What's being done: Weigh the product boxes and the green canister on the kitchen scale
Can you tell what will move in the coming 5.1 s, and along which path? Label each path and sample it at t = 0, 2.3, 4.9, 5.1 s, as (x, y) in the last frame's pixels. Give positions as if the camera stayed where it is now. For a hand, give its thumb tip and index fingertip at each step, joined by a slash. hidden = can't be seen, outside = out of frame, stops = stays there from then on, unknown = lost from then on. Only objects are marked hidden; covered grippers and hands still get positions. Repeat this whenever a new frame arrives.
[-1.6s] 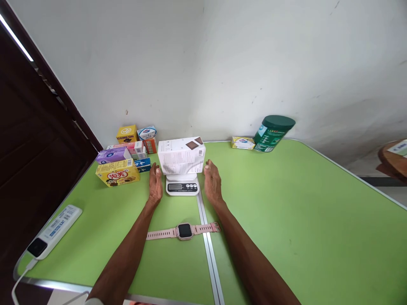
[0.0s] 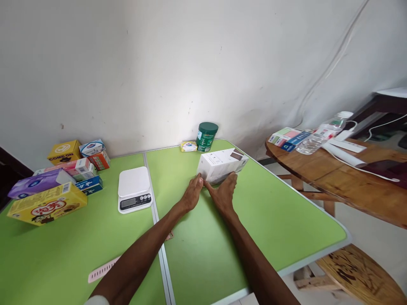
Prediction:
white box with brown pictures: (222, 165) (217, 147) stops
yellow snack box with red lettering: (48, 205) (58, 213) (131, 173) (131, 173)
left hand: (201, 177)/(202, 173) (5, 230)/(35, 218) (101, 187)/(113, 182) (107, 186)/(105, 177)
right hand: (202, 179)/(230, 172) (68, 214)/(80, 191) (156, 177)/(152, 178) (152, 177)/(153, 168)

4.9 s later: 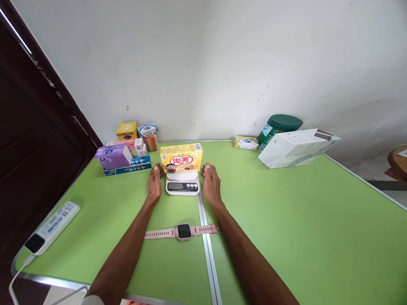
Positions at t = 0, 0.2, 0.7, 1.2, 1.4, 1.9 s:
yellow snack box with red lettering: (181, 158) (181, 158) (220, 157) (317, 180) (319, 175) (307, 157)
left hand: (154, 165)/(160, 163) (161, 165)/(156, 157) (211, 172)/(194, 151) (310, 199)/(277, 171) (316, 190)/(284, 166) (304, 168)/(276, 156)
right hand: (208, 166)/(200, 167) (205, 166)/(203, 157) (237, 167)/(237, 156) unknown

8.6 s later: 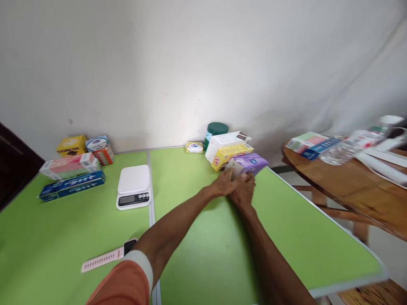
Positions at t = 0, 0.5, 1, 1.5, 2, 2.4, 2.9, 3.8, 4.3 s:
long blue toothpaste box: (72, 186) (72, 186) (72, 186) (74, 194) (109, 174) (134, 175) stops
left hand: (250, 176)/(233, 169) (156, 181)/(164, 175) (45, 189)/(32, 192) (40, 197)/(42, 198) (75, 179)/(77, 175) (106, 176)/(103, 173) (101, 182)/(104, 176) stops
right hand: (232, 175)/(243, 168) (178, 199)/(182, 184) (83, 194)/(96, 176) (86, 192)/(106, 179) (118, 172)/(142, 160) (148, 174)/(163, 164) (160, 175)/(167, 169) stops

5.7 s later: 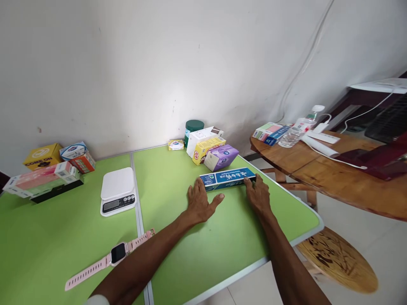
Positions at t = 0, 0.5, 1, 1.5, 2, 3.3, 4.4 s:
long blue toothpaste box: (228, 178) (236, 171) (231, 173) stops
pink and white toothpaste box: (41, 178) (41, 178) (41, 178) (40, 181) (40, 175) (119, 179) (119, 179)
left hand: (223, 194)/(201, 178) (229, 188)/(207, 172) (194, 203)/(185, 187) (18, 182)/(1, 189) (10, 178)/(7, 178) (86, 192)/(89, 185) (86, 192)/(92, 186)
right hand: (245, 175)/(253, 175) (248, 164)/(256, 166) (200, 199)/(204, 180) (56, 180)/(72, 166) (50, 173)/(66, 163) (144, 176)/(149, 171) (142, 176)/(148, 172)

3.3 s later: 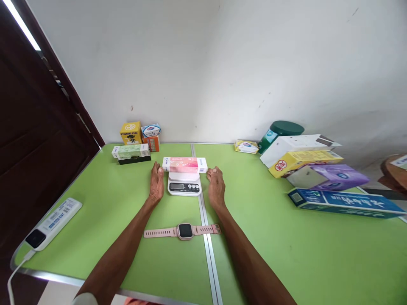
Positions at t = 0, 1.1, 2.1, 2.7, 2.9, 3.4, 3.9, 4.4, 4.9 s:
pink and white toothpaste box: (184, 164) (184, 164) (193, 161) (302, 221) (357, 212) (348, 193) (331, 192) stops
left hand: (159, 167)/(157, 161) (160, 167)/(159, 162) (175, 165)/(170, 154) (298, 223)/(264, 195) (361, 226)/(306, 187) (359, 216)/(318, 181) (283, 201)/(261, 181) (119, 154)/(104, 154) (114, 146)/(114, 147)
right hand: (214, 169)/(213, 164) (214, 169)/(211, 166) (221, 170)/(213, 159) (367, 243)/(350, 232) outside outside (277, 196)/(276, 182) (150, 159)/(153, 152) (137, 148)/(143, 143)

